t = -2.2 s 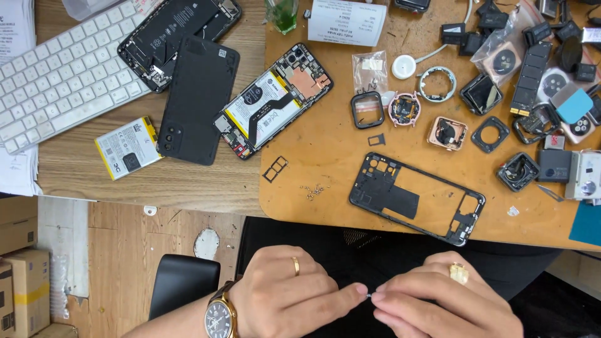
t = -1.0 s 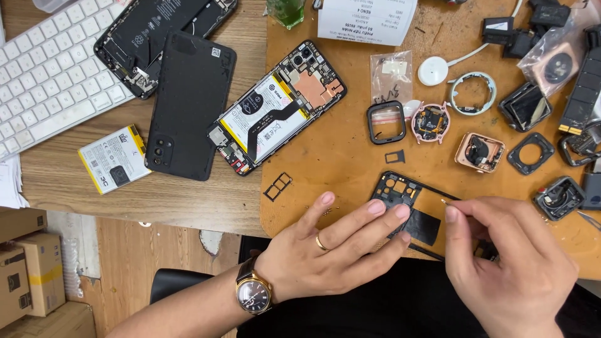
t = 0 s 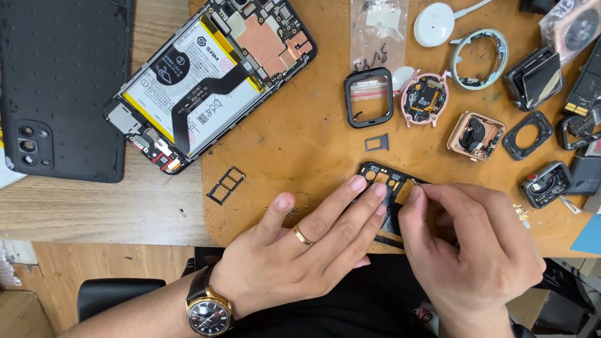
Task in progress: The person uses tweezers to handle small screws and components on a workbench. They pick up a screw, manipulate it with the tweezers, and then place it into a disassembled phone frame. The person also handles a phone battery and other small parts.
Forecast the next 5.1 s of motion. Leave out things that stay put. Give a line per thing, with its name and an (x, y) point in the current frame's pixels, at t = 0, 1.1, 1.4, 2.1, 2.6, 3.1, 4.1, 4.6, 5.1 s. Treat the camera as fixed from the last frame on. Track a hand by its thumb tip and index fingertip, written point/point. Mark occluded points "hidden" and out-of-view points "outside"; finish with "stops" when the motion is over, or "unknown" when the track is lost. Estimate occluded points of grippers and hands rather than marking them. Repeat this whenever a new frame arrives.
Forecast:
black plastic phone midframe: (402, 208) (406, 211) (409, 212) (406, 221) (410, 223) (417, 218) (454, 193) (556, 192) outside
opened phone with exposed battery and board: (210, 77) (210, 77) (210, 77) (210, 77) (210, 77) (210, 77) (217, 58) (232, 110) (409, 172)
left hand: (375, 254)/(387, 206) (371, 255)/(382, 209) (373, 253)/(385, 204) (369, 247)/(379, 209) (371, 241)/(381, 208) (372, 253)/(377, 205) (227, 130)/(157, 12) (200, 150)/(169, 146) (394, 264)/(366, 172)
right hand: (433, 176)/(428, 193) (434, 176)/(435, 197) (423, 191)/(417, 192) (411, 209)/(410, 199) (425, 225)/(418, 216) (404, 250)/(404, 240) (506, 270)/(521, 256) outside outside

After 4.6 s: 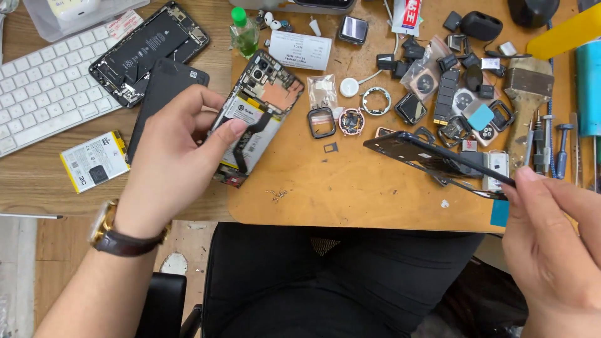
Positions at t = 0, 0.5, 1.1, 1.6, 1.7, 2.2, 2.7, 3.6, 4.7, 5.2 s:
black plastic phone midframe: (441, 164) (484, 133) (396, 140) (413, 142) (418, 141) (417, 145) (403, 153) (374, 172) (346, 189) (363, 196)
opened phone with exposed battery and board: (254, 117) (345, 147) (380, 157) (374, 158) (371, 161) (425, 149) (410, 159) (381, 175) (344, 189) (359, 196)
left hand: (242, 121)/(229, 122) (335, 180)/(320, 145) (363, 193)/(345, 144) (357, 202)/(339, 134) (357, 206)/(339, 132) (346, 212)/(337, 133) (354, 208)/(335, 139) (350, 203)/(344, 146) (325, 204)/(329, 165) unknown
right hand: (511, 181)/(518, 172) (504, 172)/(513, 152) (439, 169)/(449, 157) (479, 165)/(477, 154) (488, 167)/(484, 155) (487, 168)/(482, 156) (457, 178)/(465, 167) (415, 187)/(422, 180) unknown

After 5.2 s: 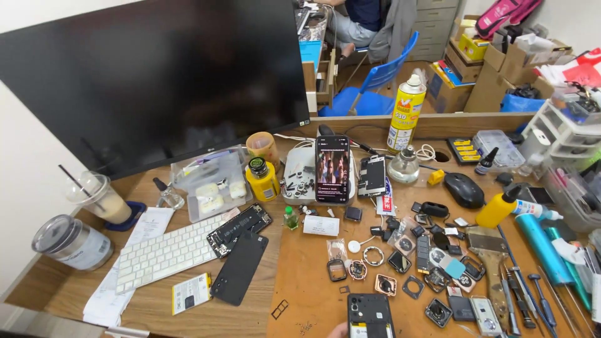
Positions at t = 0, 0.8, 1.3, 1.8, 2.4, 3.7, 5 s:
black plastic phone midframe: (361, 326) (382, 336) (386, 305) (383, 304) (376, 308) (379, 309) (389, 306)
opened phone with exposed battery and board: (361, 327) (382, 337) (386, 307) (383, 306) (375, 310) (374, 311) (385, 307)

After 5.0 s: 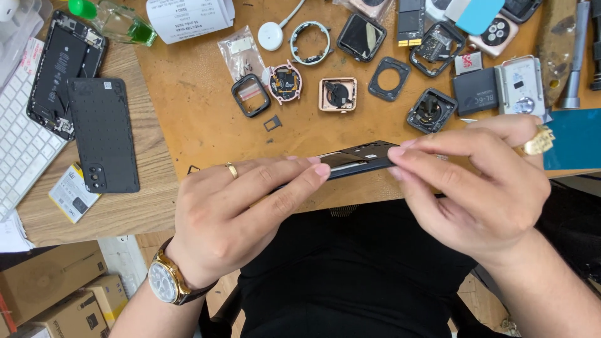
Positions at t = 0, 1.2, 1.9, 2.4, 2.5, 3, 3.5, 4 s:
black plastic phone midframe: (343, 161) (350, 158) (341, 161) (346, 164) (346, 163) (361, 160) (352, 162) (342, 145)
opened phone with exposed battery and board: (336, 164) (348, 161) (333, 161) (337, 163) (338, 163) (358, 163) (348, 166) (343, 152)
left hand: (303, 172)/(322, 170) (316, 162)/(333, 165) (318, 183)/(332, 178) (320, 183)/(334, 190) (322, 184)/(332, 192) (315, 180)/(323, 188) (328, 183)/(331, 181) (322, 160)/(311, 148)
right hand: (388, 153)/(394, 154) (376, 165)/(386, 157) (372, 160)/(364, 174) (374, 162)/(364, 180) (383, 160)/(368, 177) (403, 146)/(407, 166) (393, 155)/(390, 169) (409, 158)/(429, 118)

